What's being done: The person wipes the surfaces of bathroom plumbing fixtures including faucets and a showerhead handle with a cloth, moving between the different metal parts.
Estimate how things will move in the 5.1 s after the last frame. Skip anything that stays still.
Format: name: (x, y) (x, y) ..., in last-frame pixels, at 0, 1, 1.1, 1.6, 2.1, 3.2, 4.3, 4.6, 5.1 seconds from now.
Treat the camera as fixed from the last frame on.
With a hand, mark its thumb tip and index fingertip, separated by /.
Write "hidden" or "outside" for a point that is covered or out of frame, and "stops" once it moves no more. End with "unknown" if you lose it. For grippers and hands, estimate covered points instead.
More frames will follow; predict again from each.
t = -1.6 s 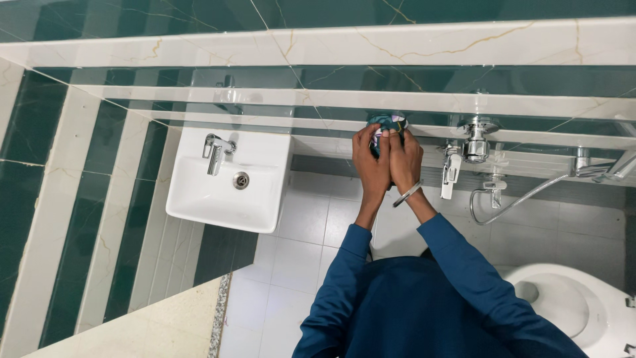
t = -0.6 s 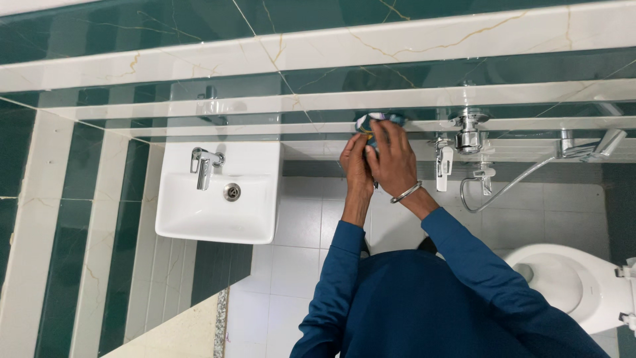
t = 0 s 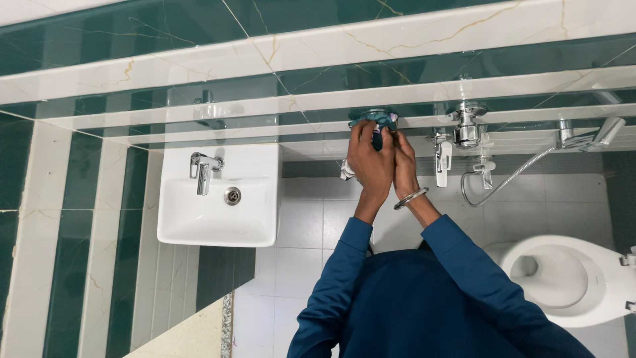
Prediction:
green floral cloth: (375, 127) (378, 126) (377, 125) (368, 126) (374, 119) (375, 186) (375, 183) (372, 179) (375, 174)
left hand: (386, 130)/(376, 122) (358, 133)/(363, 130) (357, 134)/(366, 133) (380, 127)/(367, 120) (364, 131)/(364, 125) (371, 147)/(367, 142) (370, 144)/(365, 145) (369, 148)/(363, 154) (371, 164)/(368, 165)
right hand: (391, 142)/(385, 126) (366, 136)/(384, 126) (363, 137)/(382, 122) (389, 129)/(374, 131) (375, 127)/(384, 120) (379, 147)/(388, 150) (383, 148)/(384, 152) (374, 148)/(379, 148) (378, 164)/(383, 161)

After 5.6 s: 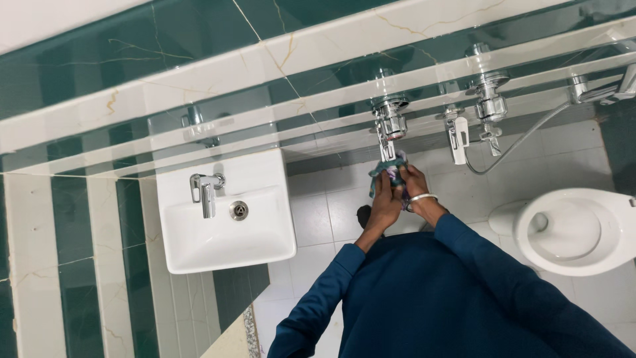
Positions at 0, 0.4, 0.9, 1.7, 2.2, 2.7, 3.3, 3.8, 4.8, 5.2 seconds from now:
green floral cloth: (391, 174) (391, 169) (394, 166) (401, 185) (392, 165) (397, 182) (398, 170) (396, 169) (386, 170) (387, 166)
left hand: (399, 188)/(383, 172) (391, 171)/(380, 155) (388, 161)/(381, 158) (385, 170)/(383, 177) (388, 165)/(382, 154) (389, 164)/(383, 164) (406, 175)/(380, 154) (401, 169)/(379, 148) (367, 155)/(367, 140) (369, 143)/(369, 135)
right hand: (401, 167)/(396, 169) (393, 153)/(388, 155) (390, 152)/(384, 154) (394, 160)/(393, 168) (395, 153)/(385, 145) (395, 157)/(397, 163) (402, 139)/(398, 134) (397, 144)/(393, 134) (399, 160)/(395, 141) (398, 148)/(388, 132)

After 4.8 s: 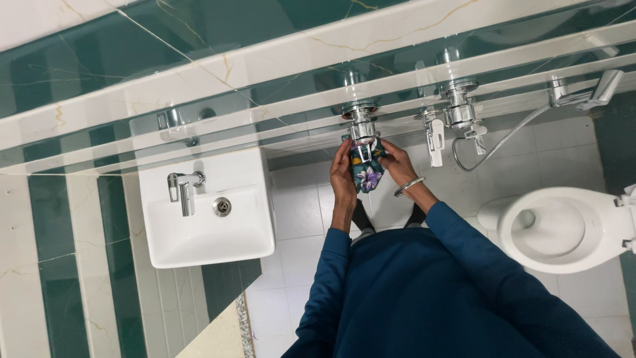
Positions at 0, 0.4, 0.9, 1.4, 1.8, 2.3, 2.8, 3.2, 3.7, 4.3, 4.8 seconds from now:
green floral cloth: (367, 170) (368, 167) (368, 170) (373, 182) (374, 181) (406, 194) (468, 158) (446, 158) (438, 169) (444, 166) (441, 160)
left hand: (346, 156)/(348, 140) (349, 143)/(350, 134) (348, 141)/(353, 135) (363, 165)/(357, 160) (362, 163)/(358, 161) (397, 178)/(390, 186) (459, 149)/(451, 142) (443, 145)/(437, 143) (443, 139)/(431, 147) (442, 141)/(434, 149) (439, 132)/(430, 139)
right hand: (380, 160)/(378, 140) (380, 148)/(370, 131) (378, 155)/(371, 139) (377, 166)/(372, 159) (377, 161)/(373, 153) (409, 176)/(407, 163) (486, 141)/(488, 128) (445, 143)/(456, 136) (439, 140)/(446, 144) (441, 144)/(446, 146) (440, 136)/(448, 131)

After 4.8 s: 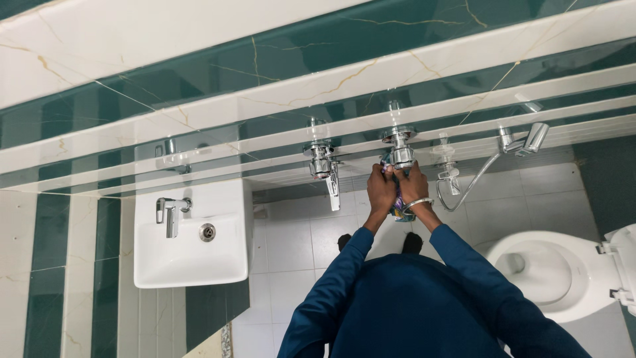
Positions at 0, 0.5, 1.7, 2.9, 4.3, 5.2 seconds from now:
green floral cloth: (396, 191) (400, 199) (399, 188) (399, 174) (402, 185) (393, 180)
left hand: (391, 165)/(386, 171) (395, 166)/(388, 165) (394, 183)/(385, 172) (404, 176)/(390, 175) (375, 181)/(364, 180) (410, 195)/(389, 181)
right hand: (396, 168)/(406, 165) (397, 166)/(406, 166) (410, 171)/(417, 167) (403, 176)/(410, 172) (412, 174)/(434, 157) (405, 188)/(396, 190)

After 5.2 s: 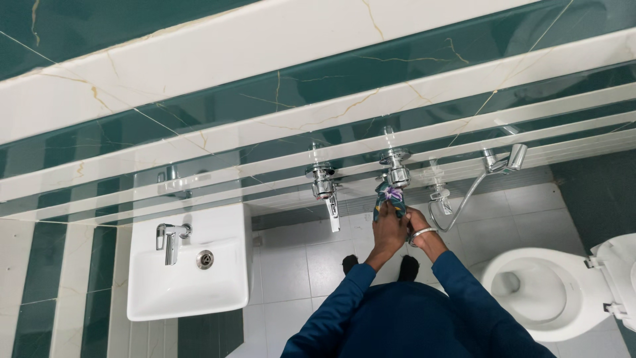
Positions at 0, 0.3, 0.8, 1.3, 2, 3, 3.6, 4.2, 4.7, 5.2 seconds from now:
green floral cloth: (391, 201) (391, 201) (389, 203) (390, 220) (391, 217) (405, 210) (400, 244) (389, 255) (347, 263) (319, 273)
left hand: (408, 214)/(387, 201) (411, 220)/(391, 204) (409, 215)/(388, 202) (399, 220)/(392, 218) (384, 204)/(386, 201) (408, 217)/(394, 205) (385, 245)/(387, 232) (382, 251)/(378, 243) (339, 262)/(334, 255) (307, 273)/(304, 264)
right hand: (403, 208)/(394, 210) (401, 207)/(392, 211) (398, 194)/(387, 199) (400, 208)/(388, 210) (396, 208)/(400, 199) (406, 213)/(399, 216) (416, 228)/(408, 231) (411, 232)/(423, 225) (397, 185)/(396, 193) (395, 194)/(388, 205)

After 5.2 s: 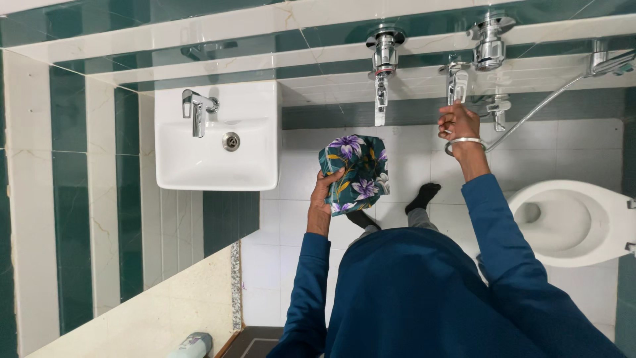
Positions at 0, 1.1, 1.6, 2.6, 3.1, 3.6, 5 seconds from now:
green floral cloth: (355, 173) (380, 190) (430, 158) (457, 90) (452, 75) (451, 76) (459, 113)
left hand: (342, 171)/(340, 163) (376, 170)/(374, 171) (420, 141)/(421, 141) (469, 82)/(446, 80) (475, 81)/(449, 87) (472, 96)/(441, 71) (473, 123)/(450, 107)
right hand: (456, 97)/(443, 110) (385, 203)/(378, 179) (448, 163)/(456, 140) (471, 72)/(462, 77) (465, 82)/(458, 85) (463, 91)/(452, 94) (467, 110)/(465, 102)

